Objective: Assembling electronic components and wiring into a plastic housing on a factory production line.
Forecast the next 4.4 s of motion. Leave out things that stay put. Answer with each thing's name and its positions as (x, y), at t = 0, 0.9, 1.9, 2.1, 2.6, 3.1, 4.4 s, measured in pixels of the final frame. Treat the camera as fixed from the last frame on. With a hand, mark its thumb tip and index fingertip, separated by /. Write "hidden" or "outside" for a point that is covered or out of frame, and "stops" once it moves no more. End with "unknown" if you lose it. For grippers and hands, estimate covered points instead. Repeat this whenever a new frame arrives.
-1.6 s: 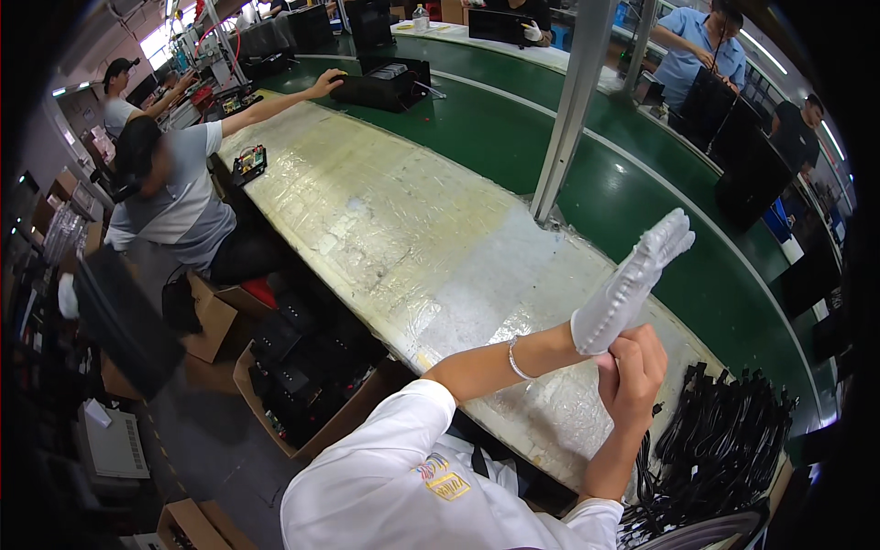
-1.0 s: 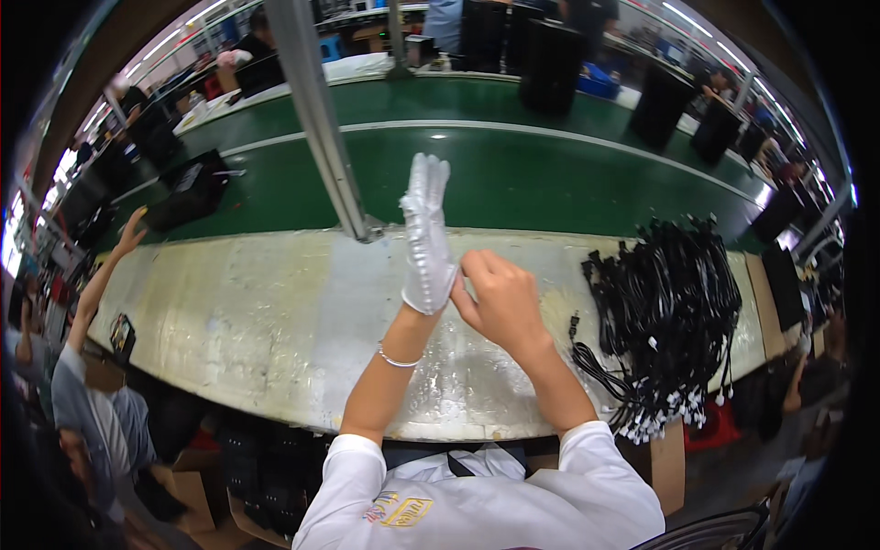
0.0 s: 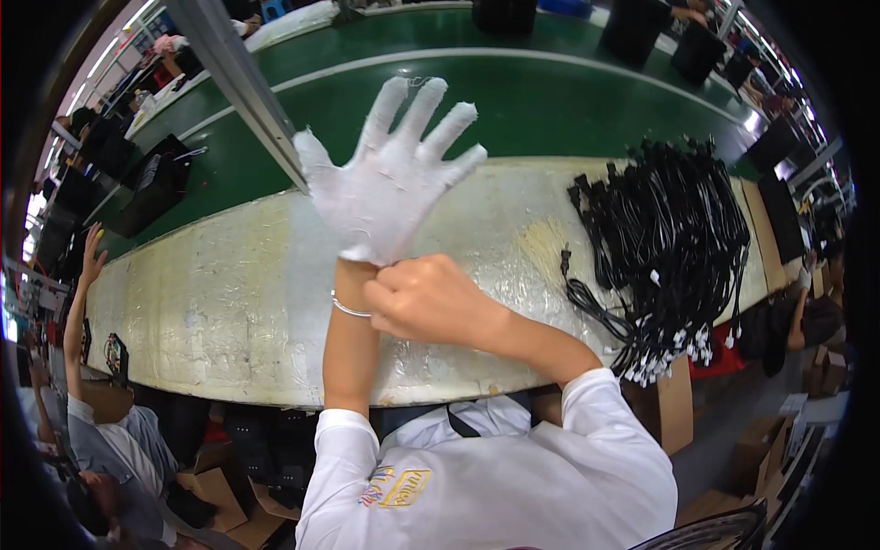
left hand: (297, 131)/(400, 76) (497, 274)/(516, 273) (481, 263)/(492, 263) (449, 239)/(450, 235) (437, 221)/(429, 210) (384, 187)/(386, 174) (407, 175)/(405, 176)
right hand: (382, 310)/(396, 303) (395, 420)/(398, 413) (392, 398)/(397, 394) (393, 394)/(396, 389) (401, 391)/(401, 386) (397, 386)/(400, 378) (389, 255)/(403, 256)

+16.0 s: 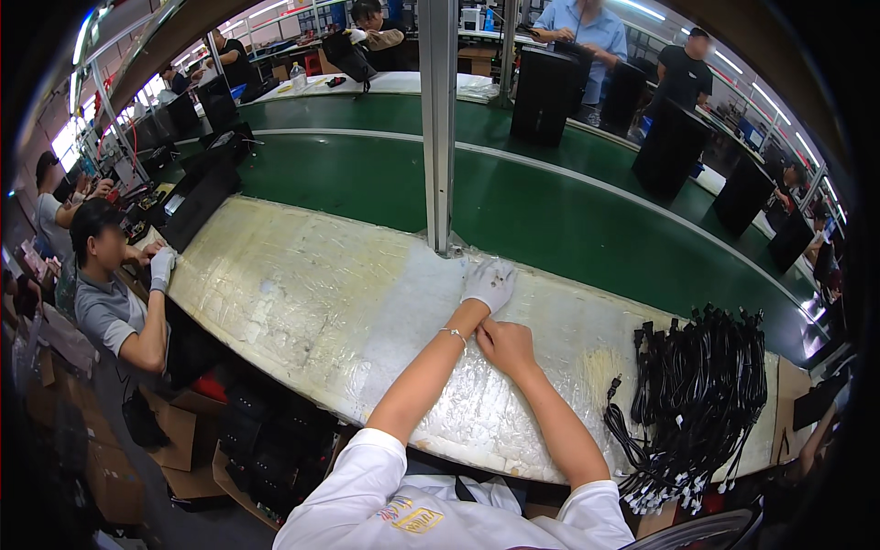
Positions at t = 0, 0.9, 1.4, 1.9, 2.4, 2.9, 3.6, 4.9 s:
black plastic housing with heat sink: (194, 199) (194, 199) (194, 199) (194, 199) (237, 245) (314, 333) (496, 382) (524, 341)
black cover panel with circuit board: hidden hidden hidden (151, 275) (200, 259) (294, 286) (529, 350) (503, 456)
left hand: (513, 270)/(506, 273) (512, 270)/(505, 272) (518, 272)/(513, 271) (499, 296)/(405, 208) (239, 279)/(223, 271) (274, 267)/(241, 247) (509, 324)/(491, 290) (467, 452)/(475, 421)
right hand: (480, 331)/(484, 331) (480, 326)/(488, 331) (484, 327)/(492, 330) (482, 326)/(492, 331) (484, 321)/(496, 328) (368, 364)/(363, 319) (527, 447)/(545, 416) (545, 469)/(538, 452)

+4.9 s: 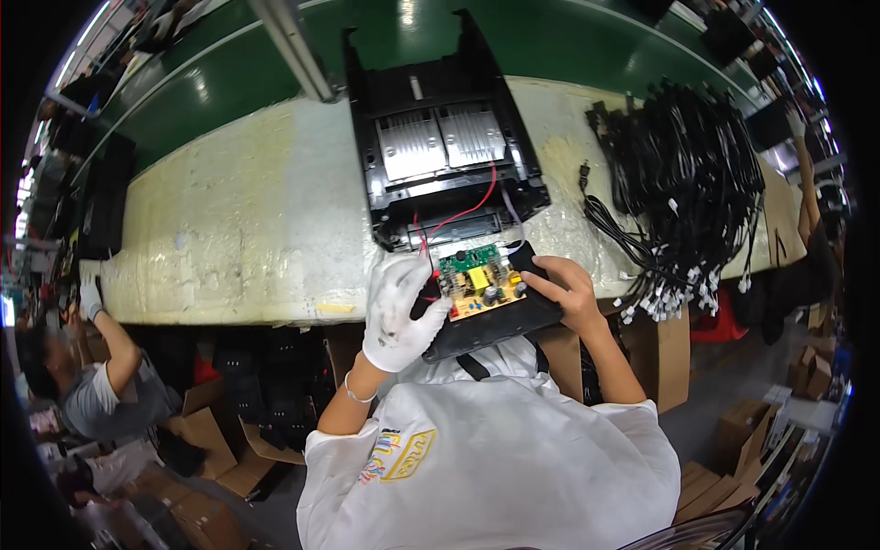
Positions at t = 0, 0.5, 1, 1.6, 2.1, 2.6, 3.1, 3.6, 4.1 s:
black cover panel with circuit board: (484, 291) (460, 279) (476, 277) (462, 281) stops
bundled black power cord: (605, 220) (605, 220) (671, 206) (459, 111) (438, 106) (479, 123) (481, 132) (469, 119) (452, 95)
left hand: (443, 301)/(433, 262) (364, 263)/(338, 237) (455, 315)/(443, 264) (397, 36)/(444, 52) outside/(407, 14) (453, 15)/(468, 38) (449, 25)/(465, 45) (421, 45)/(428, 56) (476, 226)/(470, 215)
right hand: (539, 290)/(523, 273) (535, 271)/(508, 249) (679, 226)/(695, 215) (529, 249)/(500, 261) (500, 247)/(498, 245) (490, 242)/(490, 242) (498, 248)/(497, 246) (493, 259)/(498, 253) (528, 167)/(537, 167)

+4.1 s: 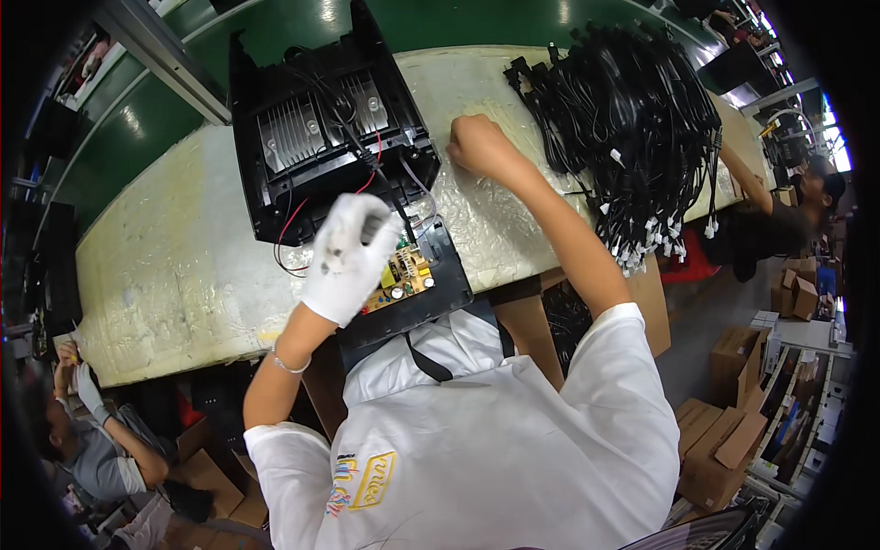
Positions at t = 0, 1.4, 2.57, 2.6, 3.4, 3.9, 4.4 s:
thin white zip tie: hidden (417, 214) (436, 212) (437, 212) (448, 201) (447, 188) hidden
left hand: (392, 224)/(385, 213) (395, 213)/(393, 209) (405, 242)/(426, 212) (405, 242)/(426, 212) (428, 211)/(406, 192) (439, 193)/(408, 190) (357, 347)/(362, 327)
right hand: (451, 143)/(461, 140) (428, 237)/(422, 236) (448, 213)/(446, 204) (447, 214)/(446, 204) (474, 198)/(472, 193) (475, 199)/(478, 198) (362, 239)/(308, 257)

